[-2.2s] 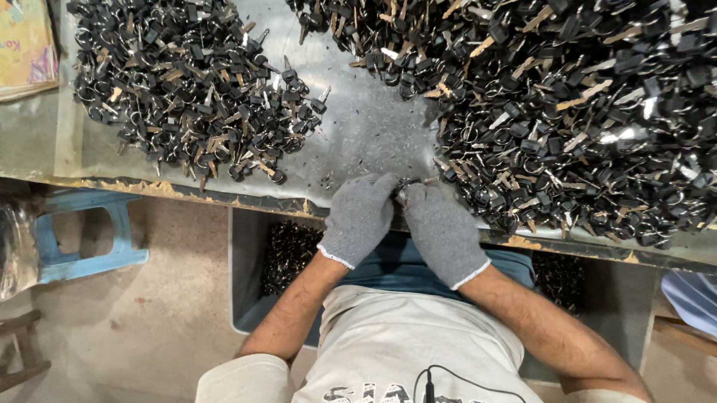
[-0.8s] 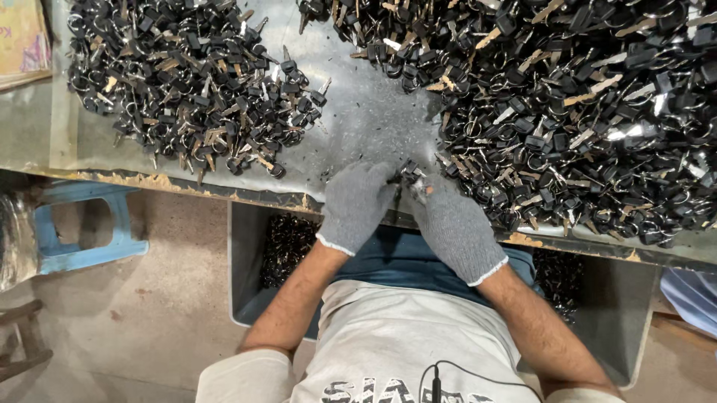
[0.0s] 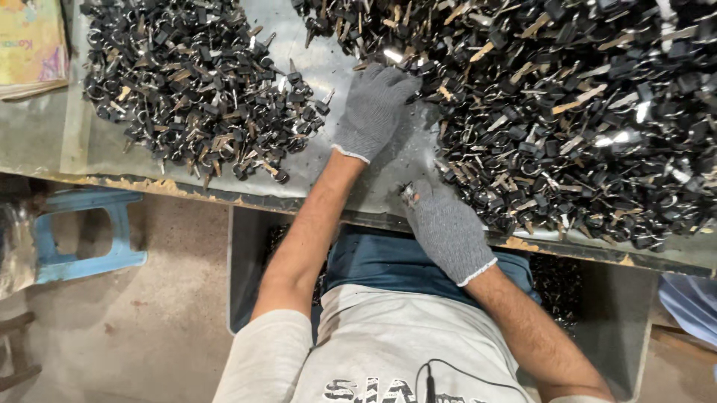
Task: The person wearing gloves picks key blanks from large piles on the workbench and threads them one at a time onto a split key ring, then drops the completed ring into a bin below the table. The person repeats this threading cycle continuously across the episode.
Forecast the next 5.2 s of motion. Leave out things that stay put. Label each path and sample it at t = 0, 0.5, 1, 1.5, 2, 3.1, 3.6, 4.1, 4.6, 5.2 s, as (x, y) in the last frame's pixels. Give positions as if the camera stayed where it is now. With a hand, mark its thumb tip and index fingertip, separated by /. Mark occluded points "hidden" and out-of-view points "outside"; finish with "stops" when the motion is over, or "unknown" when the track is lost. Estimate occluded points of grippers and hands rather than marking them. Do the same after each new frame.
small metal hand tool: (408, 195) (418, 189) (415, 173) (418, 179) (417, 176) hidden hidden (413, 193) stops
black-headed keys on ring: hidden (406, 171) (410, 170) (407, 175) (412, 173) (404, 171) (406, 171) (404, 188) (407, 179) (408, 182)
left hand: (406, 86)/(416, 79) (397, 185)/(397, 163) (394, 187)/(398, 173) (394, 188)/(393, 172) (396, 190)/(406, 167) (387, 190)/(399, 169) (387, 193)/(399, 172) (392, 193)/(388, 190) (396, 203)/(394, 199) (398, 199)/(393, 197)
right hand: (404, 207)/(418, 186) (415, 206)/(427, 186) (422, 192)/(427, 180) (414, 195)/(426, 186) (417, 193)/(430, 178) (404, 202)/(413, 193) (412, 199)/(419, 190) (419, 209)/(427, 195) (406, 204)/(414, 193) (416, 202)/(427, 192)

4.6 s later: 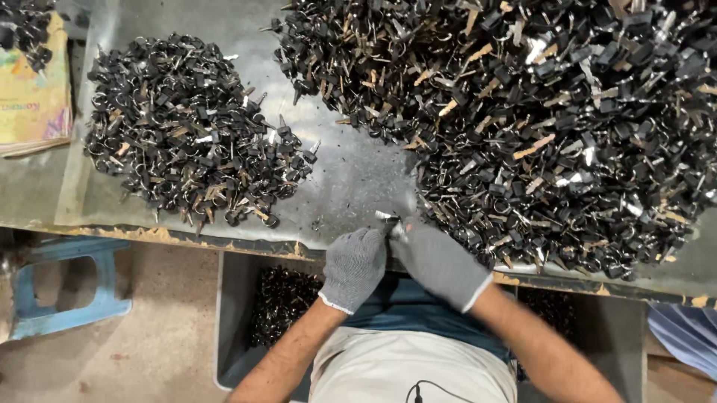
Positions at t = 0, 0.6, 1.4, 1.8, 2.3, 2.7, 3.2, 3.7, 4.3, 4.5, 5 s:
black-headed keys on ring: hidden hidden hidden hidden hidden hidden hidden hidden (406, 198) (395, 215) (396, 208)
left hand: (381, 244)/(378, 240) (382, 239)/(378, 239) (379, 215)/(387, 188) (374, 231)/(375, 218) (372, 233)/(377, 212) (379, 236)/(372, 229) (380, 238)/(375, 233) (380, 153)/(383, 140) (390, 204)/(401, 186) (384, 228)/(389, 199) (383, 226)/(394, 214)
right hand: (390, 245)/(398, 233) (400, 242)/(410, 232) (399, 252)/(408, 243) (397, 232)/(407, 228) (389, 241)/(402, 235) (403, 254)/(411, 238) (398, 244)/(406, 238) (392, 240)/(405, 232) (391, 254)/(397, 224) (401, 246)/(412, 229) (404, 240)/(419, 220)

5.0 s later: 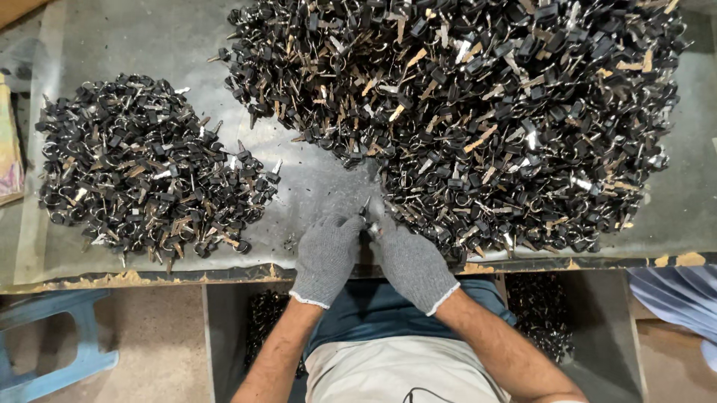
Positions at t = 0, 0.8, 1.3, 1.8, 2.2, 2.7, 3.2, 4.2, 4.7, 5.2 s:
left hand: (353, 235)/(361, 222) (356, 240)/(353, 227) (346, 245)/(353, 220) (348, 243)/(344, 238) (353, 247)/(347, 242) (350, 249)/(348, 237) (353, 244)/(345, 241) (350, 238)/(342, 216) (351, 243)/(348, 232) (343, 245)/(351, 227)
right hand: (376, 247)/(388, 224) (380, 240)/(382, 230) (367, 253)/(370, 243) (379, 254)/(379, 228) (376, 248)/(380, 236) (376, 251)/(384, 242) (368, 248)/(380, 232) (375, 250)/(383, 232) (371, 244)/(375, 222) (373, 248)/(376, 238)

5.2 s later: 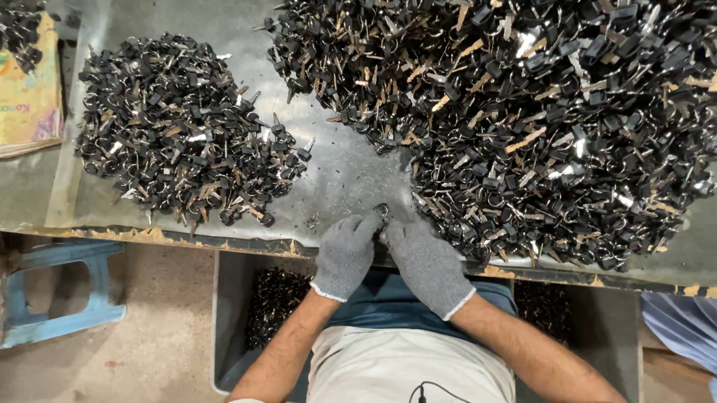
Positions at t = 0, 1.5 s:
left hand: (366, 232)/(377, 215) (368, 230)/(356, 230)

